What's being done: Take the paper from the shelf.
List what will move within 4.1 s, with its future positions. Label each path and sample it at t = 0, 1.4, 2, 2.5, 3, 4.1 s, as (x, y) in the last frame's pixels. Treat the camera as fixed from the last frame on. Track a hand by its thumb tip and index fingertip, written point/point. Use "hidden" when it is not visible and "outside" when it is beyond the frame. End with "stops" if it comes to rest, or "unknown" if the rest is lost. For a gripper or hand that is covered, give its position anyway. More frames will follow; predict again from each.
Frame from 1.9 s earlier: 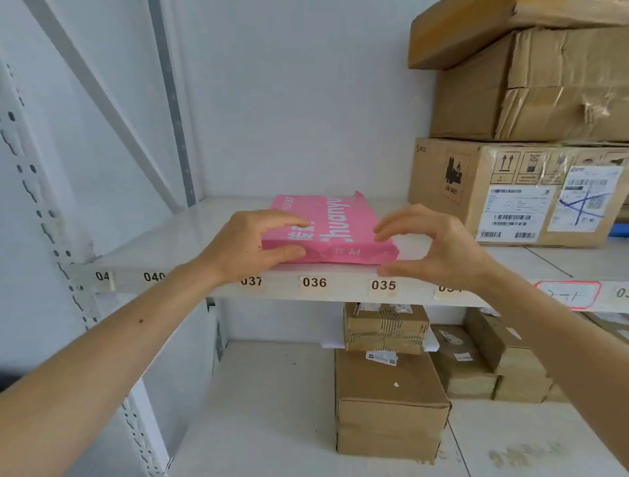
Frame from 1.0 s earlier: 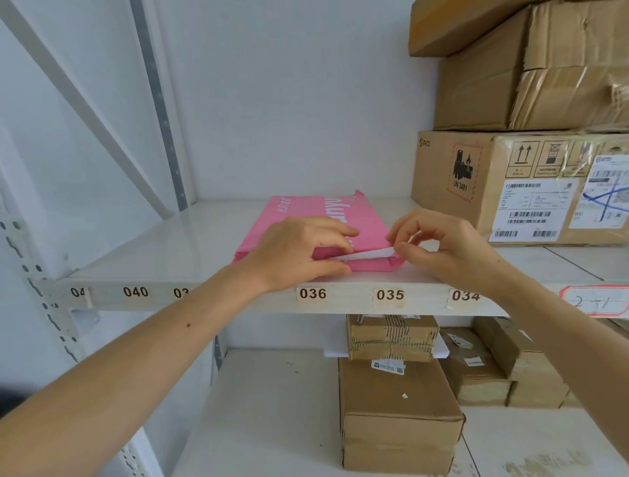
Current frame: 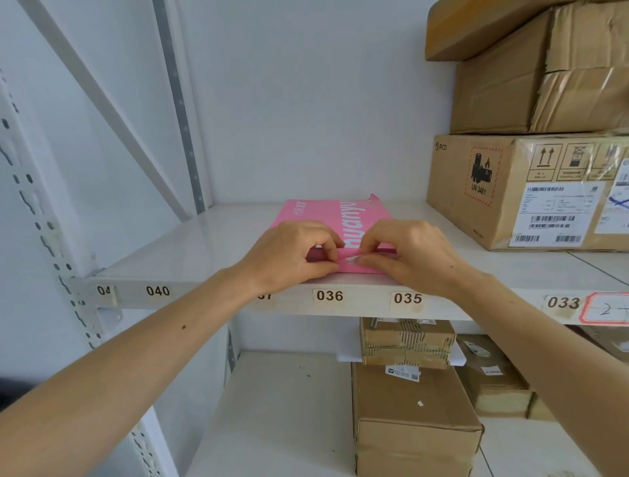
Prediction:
left hand: (338, 267)/(332, 261) (325, 253)/(316, 239) (319, 243)/(335, 238) (328, 276)/(337, 229) (329, 283)/(337, 219) (332, 286)/(336, 218)
right hand: (357, 257)/(365, 254) (361, 238)/(370, 236) (380, 246)/(359, 253) (350, 253)/(354, 265) (346, 258)/(348, 248) (360, 252)/(369, 258)

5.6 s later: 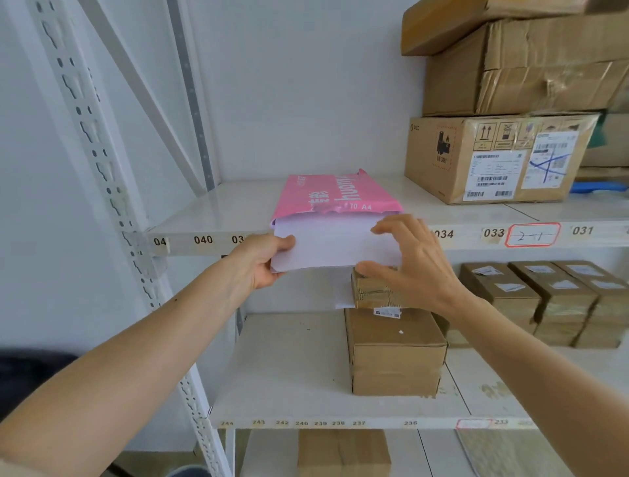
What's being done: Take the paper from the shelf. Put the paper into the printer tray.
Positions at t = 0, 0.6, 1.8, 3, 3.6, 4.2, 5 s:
stack of white paper: (336, 236) (350, 261) (408, 375) outside outside outside outside
left hand: (297, 244)/(296, 241) (301, 262)/(305, 264) (327, 390)/(333, 376) outside outside outside outside
right hand: (360, 260)/(373, 235) (388, 271)/(393, 273) (476, 382)/(475, 367) outside outside outside outside

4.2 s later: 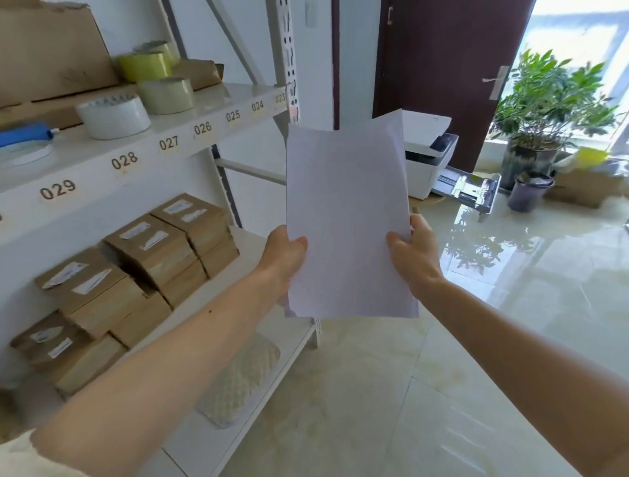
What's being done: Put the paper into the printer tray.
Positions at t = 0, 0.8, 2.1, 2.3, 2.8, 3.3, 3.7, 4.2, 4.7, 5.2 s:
stack of white paper: (349, 220) (408, 154) (463, 110) (477, 106) (489, 101) (474, 95) (451, 94) (429, 89) (420, 87) (421, 101)
left hand: (301, 241)/(314, 233) (371, 163)/(377, 158) (438, 116)/(434, 116) (453, 112)/(448, 113) (468, 110)/(466, 108) (459, 103)/(456, 99) (441, 103)/(437, 101) (424, 102)/(424, 101) (419, 105)/(420, 106) (416, 108)/(413, 113)
right hand: (394, 237)/(391, 227) (442, 172)/(440, 162) (490, 120)/(487, 115) (504, 114)/(500, 108) (512, 107)/(509, 101) (495, 99)/(491, 96) (468, 95)/(465, 94) (442, 93)/(440, 92) (431, 98)/(429, 95) (431, 98)/(423, 99)

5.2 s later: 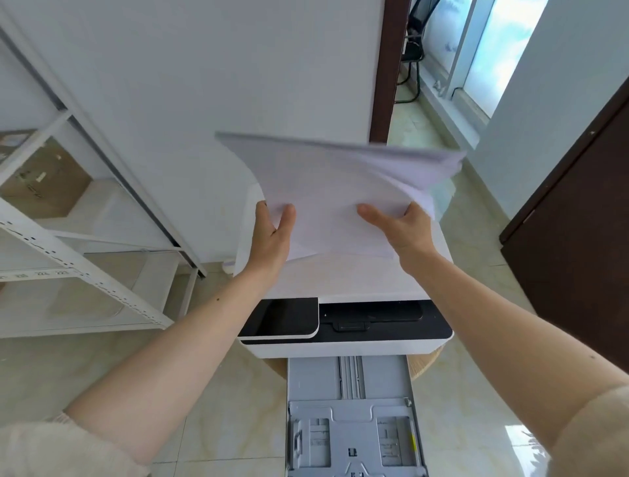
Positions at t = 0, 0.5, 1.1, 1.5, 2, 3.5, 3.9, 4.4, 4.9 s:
stack of white paper: (336, 195) (339, 216) (339, 168) (341, 170) (339, 194) (349, 471) (353, 463) (352, 427) (355, 418)
left hand: (290, 204)/(285, 211) (291, 225)/(286, 232) (298, 205)/(280, 221) (297, 211)/(286, 196) (290, 227)/(282, 235) outside outside (318, 441)/(310, 438) (310, 461)/(305, 456)
right hand: (359, 206)/(373, 194) (369, 187)/(380, 200) (376, 194)/(382, 205) (362, 205)/(375, 198) (366, 223)/(376, 220) outside (394, 473)/(394, 476) (404, 475)/(404, 470) (406, 451)/(401, 450)

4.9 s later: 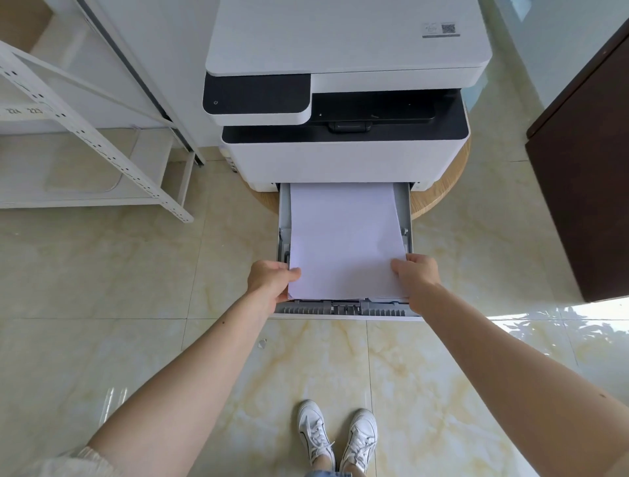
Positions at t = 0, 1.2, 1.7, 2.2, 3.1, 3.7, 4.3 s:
stack of white paper: (347, 239) (346, 238) (345, 235) (345, 236) (345, 226) stops
left hand: (299, 273)/(294, 270) (307, 290)/(305, 280) (342, 323)/(342, 301) (343, 318)/(345, 307) (295, 273)/(278, 256) (288, 272)/(284, 254) (296, 278)/(286, 256)
right hand: (396, 268)/(391, 266) (403, 292)/(399, 286) (403, 292)/(400, 287) (395, 297)/(393, 293) (396, 272)/(409, 263) (405, 273)/(404, 264) (390, 278)/(405, 262)

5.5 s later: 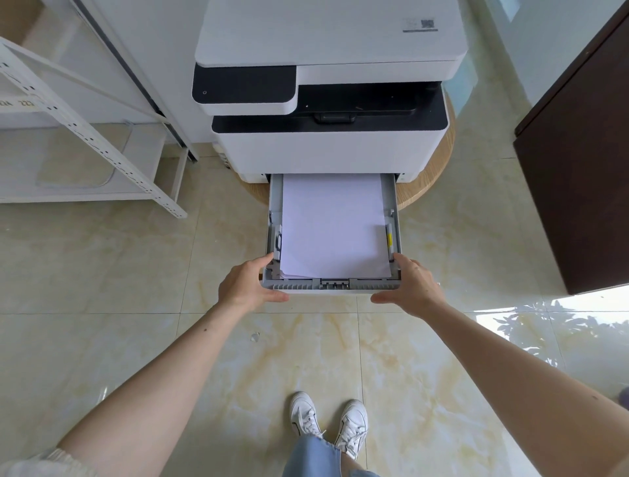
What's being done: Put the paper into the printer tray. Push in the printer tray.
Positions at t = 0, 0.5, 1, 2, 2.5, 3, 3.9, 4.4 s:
gray printer paper tray: (333, 234) (330, 214) (330, 201) (332, 187) (332, 186) (332, 186) (327, 181) (327, 182)
left hand: (292, 298)/(272, 251) (288, 257)/(269, 217) (290, 224)/(272, 193) (281, 194)/(241, 165) (278, 190)/(239, 167) (274, 193)/(237, 168) (271, 176)/(233, 159) (242, 172)/(233, 166)
right hand: (369, 298)/(391, 256) (364, 260)/(382, 232) (365, 227)/(384, 202) (372, 200)/(421, 166) (375, 194)/(423, 162) (377, 195)/(423, 161) (385, 178)/(426, 157) (420, 170)/(436, 169)

